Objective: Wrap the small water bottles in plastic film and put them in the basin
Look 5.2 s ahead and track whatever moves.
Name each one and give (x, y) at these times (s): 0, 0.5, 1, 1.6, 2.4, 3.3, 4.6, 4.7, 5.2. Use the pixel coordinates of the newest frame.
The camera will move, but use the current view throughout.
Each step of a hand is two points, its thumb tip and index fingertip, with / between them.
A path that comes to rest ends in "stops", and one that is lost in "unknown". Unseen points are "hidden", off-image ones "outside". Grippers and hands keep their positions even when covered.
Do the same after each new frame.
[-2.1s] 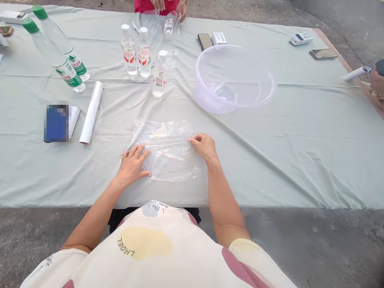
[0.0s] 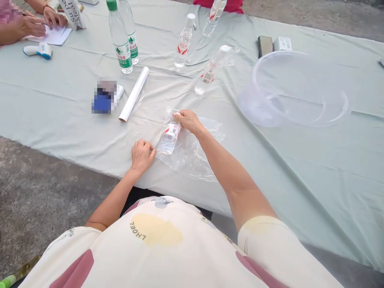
small red-label water bottle: (170, 134) (171, 133) (186, 138) (202, 143) (218, 153) (230, 160) (245, 60) (235, 63) (231, 65)
clear plastic film sheet: (191, 149) (195, 148) (202, 147) (212, 145) (219, 155) (230, 162) (243, 62) (233, 65) (231, 66)
left hand: (153, 150)/(152, 151) (160, 150)/(159, 153) (185, 169)/(188, 166) (203, 185)/(211, 172) (201, 187)/(200, 187) (209, 173)/(224, 157) (198, 134)/(202, 132) stops
right hand: (173, 114)/(175, 120) (168, 119)/(167, 115) (188, 140)/(184, 133) (202, 137)/(208, 128) (233, 143)/(240, 124) (240, 139)/(236, 138) (265, 23)/(252, 40) (246, 28)/(242, 40) (265, 1)/outside

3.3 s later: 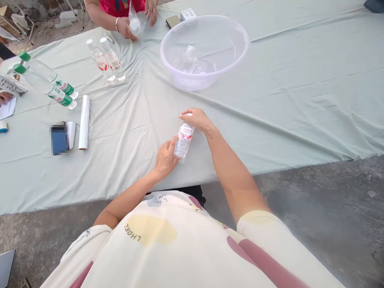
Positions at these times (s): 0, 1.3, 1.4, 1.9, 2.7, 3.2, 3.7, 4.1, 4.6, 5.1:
small red-label water bottle: (185, 138) (144, 62) (145, 65) (146, 68) stops
small red-label water bottle: (113, 60) (113, 60) (113, 60) (113, 60) (124, 93) (133, 112) stops
clear plastic film sheet: (185, 139) (144, 64) (144, 67) stops
clear plastic film sheet: (190, 58) (190, 58) (190, 58) (190, 58) (190, 58) (188, 67) (185, 80) (181, 97) (161, 145) (153, 150)
left hand: (175, 157)/(178, 138) (145, 131)/(151, 127) (146, 131)/(151, 127) (147, 132)/(152, 127) (147, 133)/(151, 128) (148, 132)/(151, 126) (148, 132)/(153, 128) (148, 132)/(154, 126) (151, 157)/(152, 153) (158, 163)/(154, 146)
right hand: (180, 117)/(180, 117) (132, 33)/(139, 44) (129, 39)/(138, 46) (126, 19)/(128, 9) (122, 89)/(120, 86) (136, 50)/(146, 58) unknown

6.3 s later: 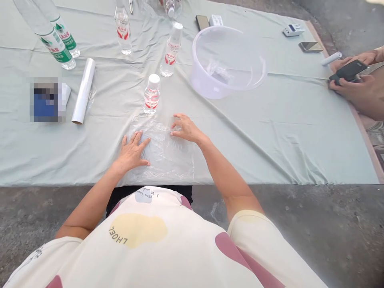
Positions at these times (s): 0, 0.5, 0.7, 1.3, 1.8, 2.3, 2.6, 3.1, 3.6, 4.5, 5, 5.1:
small red-label water bottle: (152, 94) (152, 94) (152, 94) (148, 138) (146, 145) (141, 148) (143, 149) (158, 145) (168, 139) (191, 137) (186, 136) (182, 136)
clear plastic film sheet: (165, 150) (161, 146) (161, 146) (161, 146) (161, 146) (160, 148) (164, 147) (173, 144) (176, 135) (191, 138) (186, 135) (183, 134)
right hand: (170, 133)/(171, 129) (208, 105)/(211, 100) (157, 112)/(166, 91) (148, 136)/(149, 140) (138, 146)/(152, 142) (140, 136)/(132, 137) (142, 138)/(140, 143) (163, 135)/(154, 136) (166, 141)/(163, 135) (202, 132)/(203, 126) (186, 140)/(190, 134) (183, 142)/(187, 134)

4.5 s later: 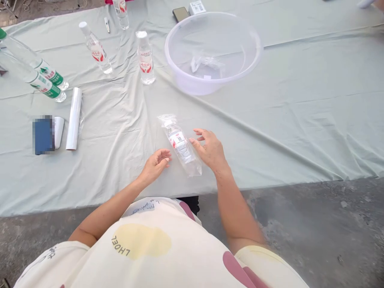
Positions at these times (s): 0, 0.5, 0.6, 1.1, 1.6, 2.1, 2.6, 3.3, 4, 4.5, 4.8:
small red-label water bottle: (181, 146) (175, 146) (170, 147) (138, 171) (137, 148) (116, 60) (125, 68) stops
small red-label water bottle: (121, 12) (121, 12) (121, 12) (121, 12) (121, 12) (121, 12) (121, 12) (124, 116) (114, 116) stops
clear plastic film sheet: (181, 146) (175, 145) (170, 145) (138, 172) (135, 149) (117, 62) (125, 66) stops
clear plastic film sheet: (206, 64) (206, 64) (206, 64) (206, 64) (206, 64) (206, 64) (206, 64) (206, 64) (206, 64) (188, 63) (188, 61)
left hand: (169, 159)/(170, 152) (173, 154)/(172, 153) (171, 156)/(167, 154) (123, 185)/(127, 168) (113, 141)/(137, 141) (144, 146)/(154, 148) (148, 148)/(155, 148) (147, 148)/(154, 146) (150, 149)/(155, 143) (153, 151)/(160, 149) (153, 153)/(159, 149)
right hand: (189, 140)/(191, 132) (173, 151)/(180, 142) (169, 154)/(176, 143) (148, 157)/(146, 154) (134, 129)/(142, 138) (90, 25)/(107, 40) (97, 21)/(100, 15) (97, 100)/(106, 98) (89, 105)/(101, 104) (180, 60)/(175, 60) (187, 61)/(181, 58)

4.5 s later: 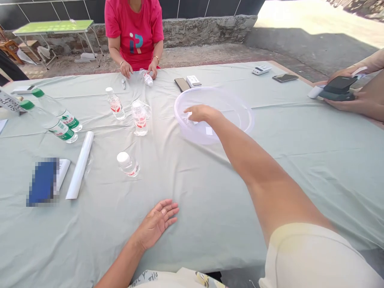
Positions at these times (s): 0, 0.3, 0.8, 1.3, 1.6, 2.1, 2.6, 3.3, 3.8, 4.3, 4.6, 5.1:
small red-label water bottle: (128, 165) (128, 165) (128, 165) (128, 165) (128, 165) (128, 165) (128, 165) (128, 165) (129, 165) (137, 219) (130, 223) (128, 230)
clear plastic film sheet: (193, 118) (193, 116) (171, 197) (162, 198) (149, 212) (162, 218) (162, 208) (165, 214) (151, 228) (151, 228) (151, 228) (151, 225)
left hand: (166, 208)/(172, 202) (166, 209)/(171, 203) (156, 191)/(169, 188) (160, 215)/(159, 199) (146, 216)/(141, 212) (153, 218)/(152, 218) (121, 204)/(121, 202) (143, 240)/(137, 198) (137, 218)/(133, 194) (116, 235)/(113, 239) (123, 244)/(119, 248) (118, 255)/(121, 256)
right hand: (190, 120)/(185, 118) (197, 121)/(189, 117) (188, 264)/(173, 250) (161, 230)/(164, 226) (165, 226)/(164, 232) (161, 222)/(166, 222) (203, 201)/(208, 198) (191, 231)/(185, 197) (126, 179)/(131, 156) (129, 214)/(142, 208) (120, 221)/(137, 210) (108, 222)/(113, 213)

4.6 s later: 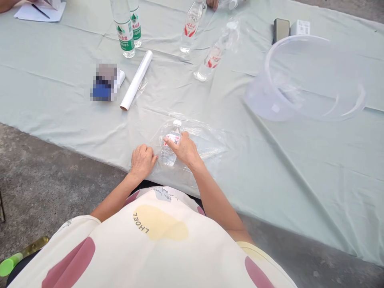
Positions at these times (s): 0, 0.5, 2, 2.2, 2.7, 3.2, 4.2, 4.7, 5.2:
small red-label water bottle: (172, 143) (168, 147) (214, 154) (224, 160) (238, 157) (240, 142) (209, 128) (248, 50) (243, 51)
clear plastic film sheet: (193, 150) (192, 150) (216, 153) (224, 159) (239, 156) (251, 138) (211, 129) (246, 52) (242, 53)
left hand: (155, 157)/(152, 158) (155, 159)/(157, 160) (214, 213)/(224, 217) (217, 190)/(216, 193) (222, 159)/(218, 157) (215, 138)/(219, 141) (198, 123)/(195, 110) (191, 127)/(195, 119) (190, 128)/(195, 123)
right hand: (165, 137)/(177, 139) (156, 134)/(157, 131) (208, 151)/(213, 142) (227, 158)/(230, 148) (238, 158)/(248, 152) (239, 147)/(265, 141) (244, 108)/(243, 109) (272, 11)/(264, 17) outside/(258, 4)

